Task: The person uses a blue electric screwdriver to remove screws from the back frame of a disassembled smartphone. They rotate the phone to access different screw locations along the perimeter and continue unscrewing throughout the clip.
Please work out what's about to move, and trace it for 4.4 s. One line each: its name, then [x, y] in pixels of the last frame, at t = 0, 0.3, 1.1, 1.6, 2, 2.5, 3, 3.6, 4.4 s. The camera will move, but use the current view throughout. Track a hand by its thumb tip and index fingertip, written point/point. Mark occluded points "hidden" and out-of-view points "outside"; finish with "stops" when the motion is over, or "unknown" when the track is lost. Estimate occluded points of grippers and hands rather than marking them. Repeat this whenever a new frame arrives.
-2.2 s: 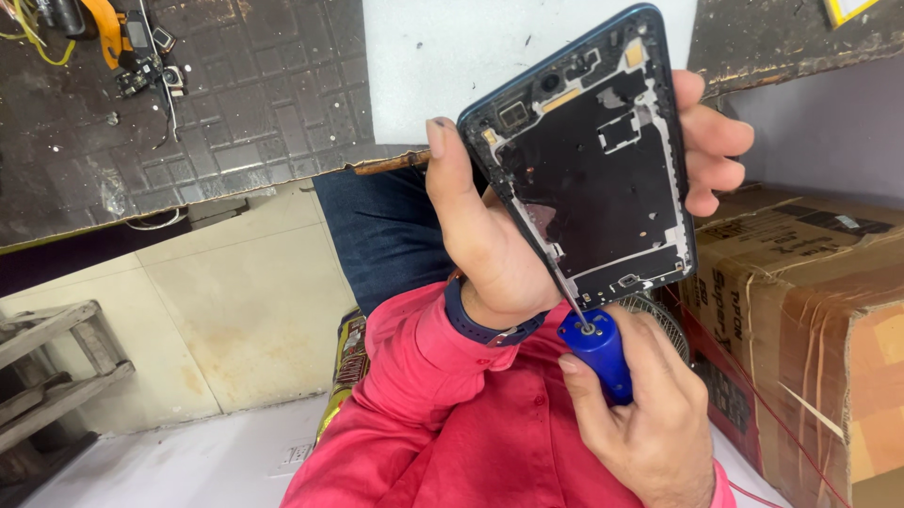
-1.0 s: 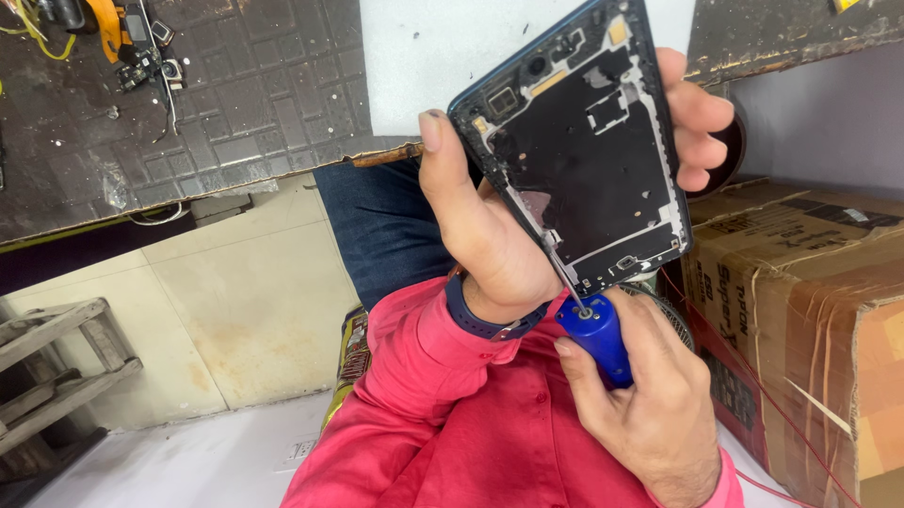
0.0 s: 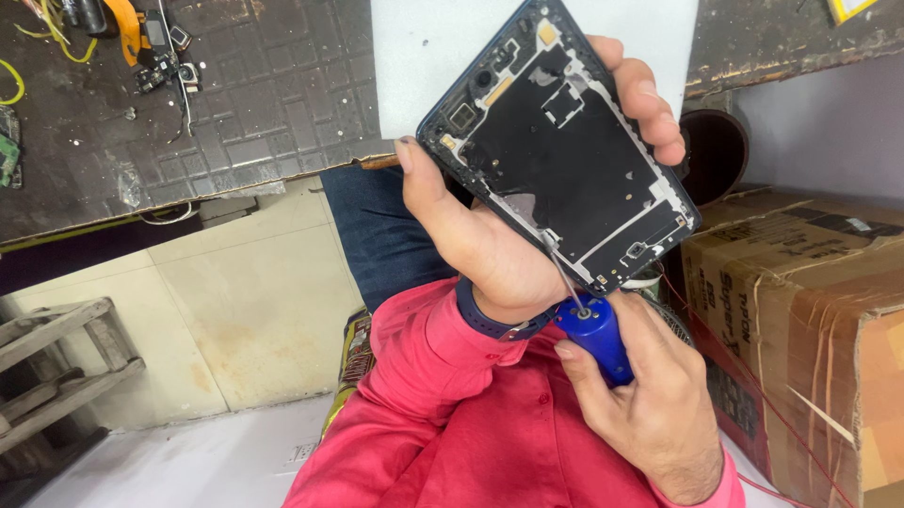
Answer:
disassembled smartphone frame: [559, 147] [552, 155] [578, 173] [582, 184] [585, 182] [563, 315] [599, 353] [566, 293] [492, 313]
blue electric screwdriver: [597, 339] [597, 339] [603, 344] [601, 349] [603, 351] [716, 371] [685, 364] [713, 385] [817, 348]
left hand: [398, 150]/[594, 100] [391, 172]/[574, 111] [407, 251]/[584, 123] [429, 290]/[590, 128] [428, 278]/[603, 124] [641, 159]/[724, 139] [698, 271]/[756, 288] [664, 330]/[639, 324] [582, 203]/[532, 316]
right hand: [563, 341]/[599, 287] [561, 342]/[592, 289] [565, 352]/[585, 301] [563, 355]/[586, 302] [562, 356]/[587, 298] [663, 365]/[693, 307] [641, 367]/[668, 310] [673, 403]/[693, 338] [814, 355]/[817, 325]

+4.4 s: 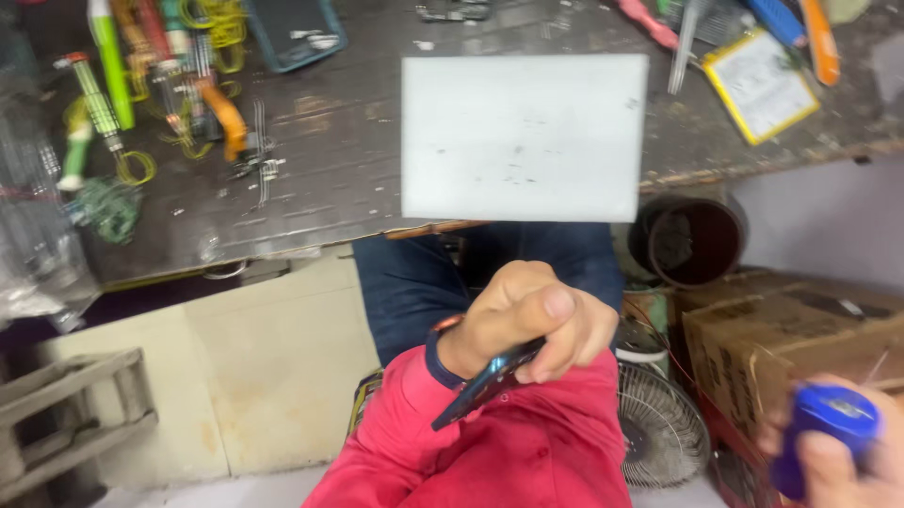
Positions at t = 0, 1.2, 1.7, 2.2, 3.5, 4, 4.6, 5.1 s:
disassembled smartphone frame: [492, 381] [756, 430] outside [896, 402] [853, 343] [695, 284] [568, 238] [548, 243]
blue electric screwdriver: [822, 437] [819, 454] outside outside [877, 505] outside [664, 454] [639, 458]
left hand: [560, 297]/[527, 386] [763, 313]/[829, 338] [817, 375]/[847, 363] [802, 364]/[831, 351] [759, 321]/[785, 296] [722, 325]/[761, 259] [472, 238]/[677, 192] [460, 245]/[665, 192]
right hand: [817, 444]/[821, 414] [819, 447]/[785, 420] outside/[799, 397] outside/[821, 376] [799, 464]/[884, 472] [633, 449]/[721, 445] [627, 451]/[671, 404] [604, 453]/[647, 400]

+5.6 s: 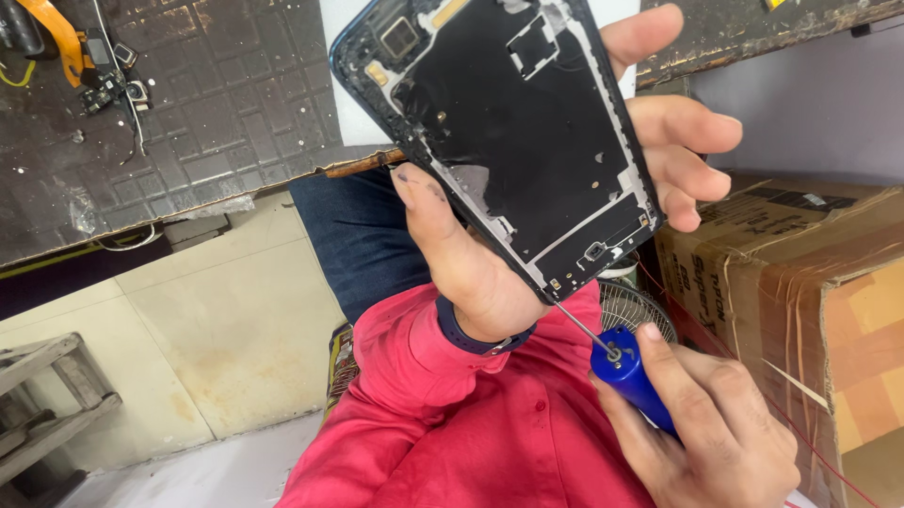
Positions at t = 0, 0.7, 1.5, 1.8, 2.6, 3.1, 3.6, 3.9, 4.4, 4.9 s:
disassembled smartphone frame: [506, 130] [536, 123] [566, 117] [581, 135] [570, 119] [565, 107] [573, 103] [577, 105] [576, 101] [563, 97]
blue electric screwdriver: [638, 382] [710, 335] [735, 309] [740, 296] [704, 299] [723, 280] [711, 275] [724, 273] [702, 276] [709, 274]
left hand: [383, 164]/[637, 44] [391, 89]/[637, 88] [447, 69]/[643, 135] [478, 70]/[659, 141] [459, 61]/[649, 123] [450, 65]/[636, 121] [463, 64]/[651, 126] [467, 66]/[648, 133] [465, 62]/[646, 126] [447, 58]/[634, 117]
right hand: [604, 374]/[647, 328] [698, 348]/[719, 316] [733, 307]/[717, 291] [703, 297]/[690, 285] [667, 302]/[649, 294] [714, 277]/[693, 273] [699, 274]/[676, 267] [721, 273]/[690, 264] [687, 270]/[668, 256] [699, 271]/[681, 257]

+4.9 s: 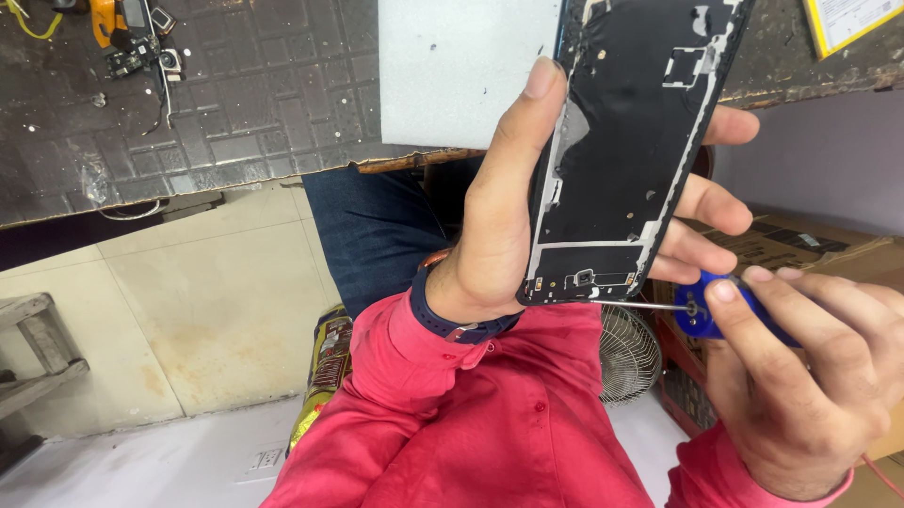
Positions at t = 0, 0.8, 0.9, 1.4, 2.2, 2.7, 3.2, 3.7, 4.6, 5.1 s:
disassembled smartphone frame: [633, 120] [616, 119] [614, 118] [602, 121] [609, 135] [615, 135] [611, 134] [612, 135] [615, 145] [705, 327]
blue electric screwdriver: [737, 310] [743, 313] [758, 311] [736, 315] [763, 310] [775, 299] [762, 302] [752, 300] [725, 325] outside
left hand: [522, 63]/[698, 149] [498, 72]/[682, 149] [492, 72]/[679, 151] [482, 73]/[672, 137] [500, 61]/[704, 149] [498, 66]/[702, 127] [503, 74]/[680, 154] [502, 68]/[675, 125] [511, 76]/[705, 153] [707, 285]/[717, 372]
right hand: [726, 305]/[713, 291] [732, 308]/[730, 293] [744, 312]/[745, 296] [718, 316]/[722, 299] [729, 308]/[755, 291] [750, 308]/[778, 285] [738, 305]/[760, 288] [724, 307]/[749, 285] [693, 315]/[747, 287] [819, 346]/[894, 338]

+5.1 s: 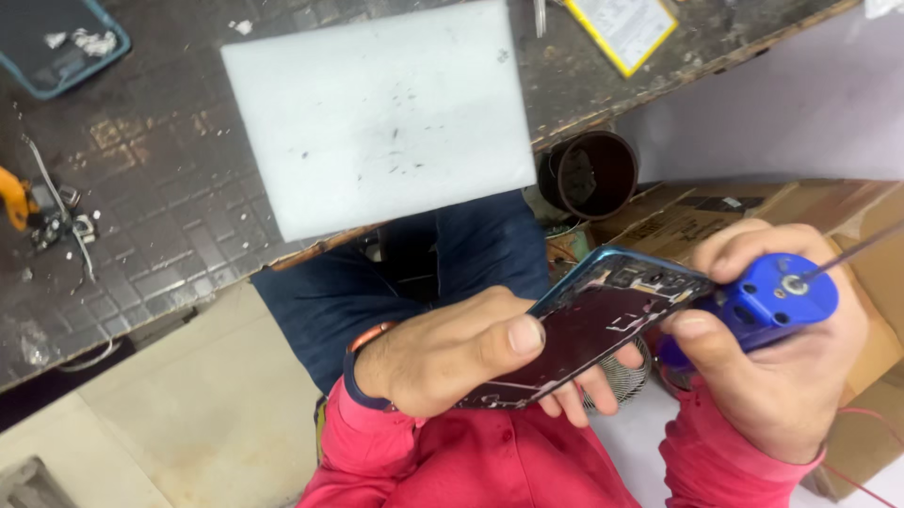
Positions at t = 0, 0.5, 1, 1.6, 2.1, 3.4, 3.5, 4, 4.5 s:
disassembled smartphone frame: [579, 332] [592, 348] [650, 274] [514, 270] [474, 197] [430, 211] [426, 211] [422, 217] [426, 219]
blue electric screwdriver: [749, 310] [755, 325] [791, 316] [660, 354] [619, 368] [584, 365] [580, 364] [574, 362] [568, 358]
left hand: [516, 317]/[605, 365] [551, 334]/[617, 373] [420, 471]/[578, 242] [396, 329]/[550, 185] [330, 217]/[541, 155] [288, 239]/[503, 175] [284, 237]/[498, 175] [284, 241]/[483, 179] [290, 254]/[483, 178]
right hand: [680, 315]/[733, 289] [687, 316]/[717, 294] [778, 288]/[794, 282] [620, 341]/[621, 304] [584, 363]/[629, 325] [555, 364]/[578, 324] [551, 362]/[574, 322] [550, 362]/[569, 319] [542, 357]/[564, 319]

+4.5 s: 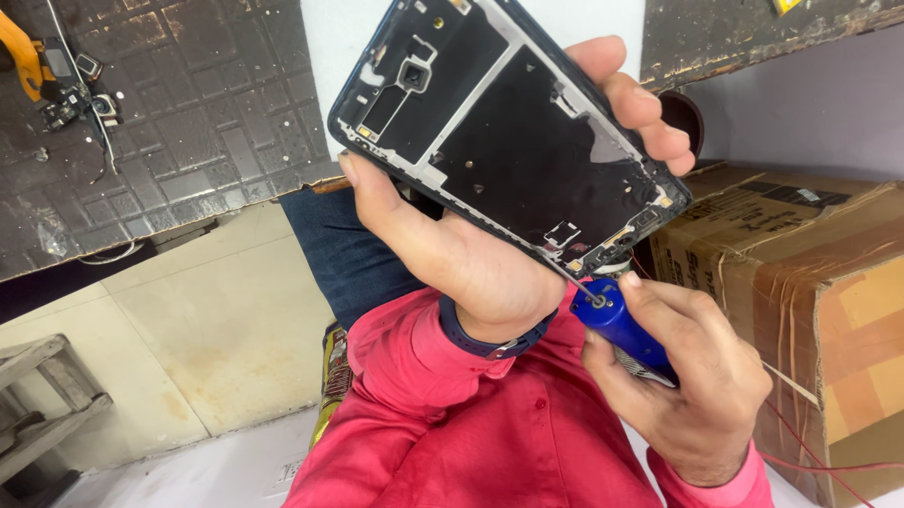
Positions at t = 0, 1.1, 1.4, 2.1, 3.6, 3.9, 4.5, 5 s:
disassembled smartphone frame: [506, 138] [488, 142] [482, 138] [468, 144] [460, 188] [460, 189] [445, 192] [411, 162]
left hand: [341, 158]/[592, 93] [329, 174]/[567, 89] [320, 187]/[557, 89] [308, 201]/[542, 95] [304, 321]/[497, 104] [309, 329]/[489, 100] [295, 333]/[467, 109] [259, 276]/[431, 108]
right hand: [593, 323]/[633, 286] [595, 322]/[630, 280] [598, 325]/[634, 284] [597, 324]/[629, 280] [596, 325]/[647, 279] [594, 324]/[645, 278] [587, 330]/[639, 282] [603, 326]/[654, 281]

